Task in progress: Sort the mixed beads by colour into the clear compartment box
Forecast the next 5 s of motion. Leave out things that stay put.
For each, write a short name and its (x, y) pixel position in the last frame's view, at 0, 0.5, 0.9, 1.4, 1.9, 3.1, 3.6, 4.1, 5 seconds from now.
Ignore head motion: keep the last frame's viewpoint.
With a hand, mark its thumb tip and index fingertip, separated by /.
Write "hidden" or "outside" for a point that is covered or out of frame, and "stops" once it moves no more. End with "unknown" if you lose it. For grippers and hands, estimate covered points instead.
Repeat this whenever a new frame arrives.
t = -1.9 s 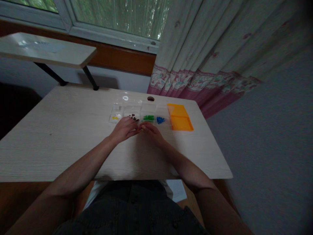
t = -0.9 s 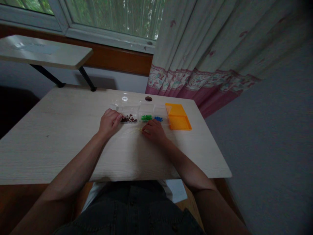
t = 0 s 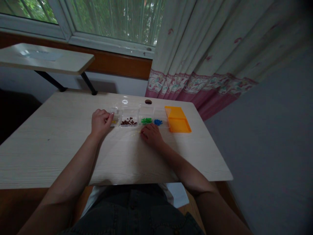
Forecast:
left hand: (114, 115)/(111, 121) (112, 114)/(108, 120) (122, 119)/(119, 124) (139, 136)/(135, 133) (138, 137)/(134, 134) (116, 116)/(113, 120) (112, 114)/(109, 119) (126, 123)/(125, 125) (136, 135)/(140, 131)
right hand: (142, 133)/(142, 133) (143, 131)/(143, 131) (144, 128)/(144, 129) (137, 132)/(139, 135) (140, 129)/(138, 135) (163, 117)/(158, 119) (160, 118)/(156, 120) (153, 122)/(152, 126) (151, 132)/(146, 128)

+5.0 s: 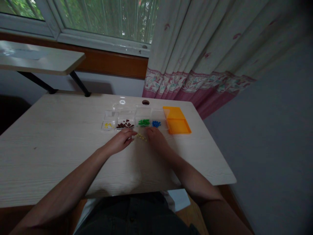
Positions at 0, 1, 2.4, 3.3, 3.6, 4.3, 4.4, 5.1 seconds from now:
left hand: (133, 139)/(138, 135) (136, 139)/(139, 132) (138, 141)/(141, 133) (138, 142)/(142, 137) (139, 142)/(142, 135) (139, 142)/(142, 135) (138, 142)/(142, 134) (136, 142)/(140, 135)
right hand: (149, 135)/(144, 130) (151, 134)/(143, 124) (150, 133)/(147, 124) (152, 133)/(147, 125) (149, 135)/(142, 129) (148, 139)/(146, 140) (148, 139)/(146, 140) (147, 139)/(144, 138)

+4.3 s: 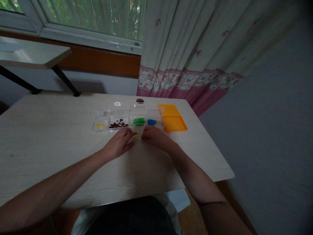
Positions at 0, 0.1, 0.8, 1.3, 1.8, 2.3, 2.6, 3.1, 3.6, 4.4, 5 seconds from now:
left hand: (134, 143)/(138, 134) (134, 143)/(137, 134) (132, 142)/(135, 135) (133, 142)/(134, 135) (132, 142)/(134, 135) (131, 140)/(132, 138) (131, 139)/(132, 138) (130, 136)/(130, 137) (131, 132)/(131, 133) (130, 132)/(132, 129) (130, 134)/(133, 130)
right hand: (144, 139)/(142, 140) (144, 139)/(142, 140) (143, 139)/(140, 138) (142, 138)/(141, 137) (141, 135)/(140, 134) (140, 130)/(143, 130) (161, 119)/(160, 118) (172, 120)/(172, 121) (171, 118)/(171, 121) (134, 137)/(130, 133) (133, 138)/(130, 136)

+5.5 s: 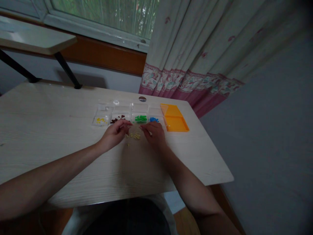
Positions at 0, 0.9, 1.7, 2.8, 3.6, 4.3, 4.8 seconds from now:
left hand: (129, 128)/(131, 125) (135, 147)/(124, 144) (129, 125)/(128, 135) (130, 126)/(131, 132) (128, 125)/(128, 126) (129, 131)/(130, 130) (133, 139)/(123, 138)
right hand: (142, 128)/(139, 127) (173, 119)/(171, 120) (136, 135)/(132, 130) (146, 126)/(144, 125) (174, 121)/(173, 121) (155, 121)/(154, 120) (154, 121)/(152, 121)

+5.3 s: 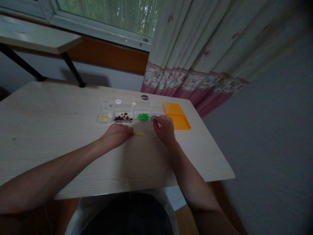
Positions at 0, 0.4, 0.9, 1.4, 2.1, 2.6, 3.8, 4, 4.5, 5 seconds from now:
left hand: (133, 133)/(128, 135) (133, 132)/(128, 134) (133, 124)/(134, 132) (135, 127)/(133, 136) (132, 120)/(131, 129) (130, 120)/(131, 127) (136, 137)/(141, 132) (137, 137)/(140, 134) (137, 138)/(139, 134) (138, 137)/(138, 136)
right hand: (153, 120)/(151, 120) (145, 125)/(143, 125) (141, 129)/(136, 125) (137, 132)/(133, 130) (152, 122)/(150, 122) (174, 120)/(173, 120) (167, 116)/(166, 115) (165, 116)/(164, 116) (162, 117)/(160, 117) (158, 119)/(156, 119)

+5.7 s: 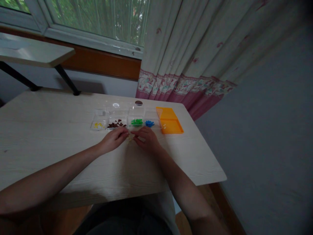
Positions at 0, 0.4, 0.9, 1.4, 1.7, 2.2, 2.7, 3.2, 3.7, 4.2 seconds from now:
left hand: (128, 134)/(127, 137) (129, 133)/(126, 138) (129, 133)/(126, 138) (127, 132)/(127, 135) (127, 132)/(127, 135) (128, 134)/(131, 134) (127, 138)/(128, 134) (128, 139)/(126, 137) (125, 133)/(124, 136) (128, 140)/(123, 142)
right hand: (134, 138)/(130, 134) (131, 138)/(129, 134) (131, 137)/(130, 137) (166, 120)/(165, 120) (168, 123)/(167, 124) (154, 122)/(153, 123) (145, 127)/(144, 128) (143, 127)/(141, 129) (141, 129)/(140, 130) (141, 129)/(140, 130)

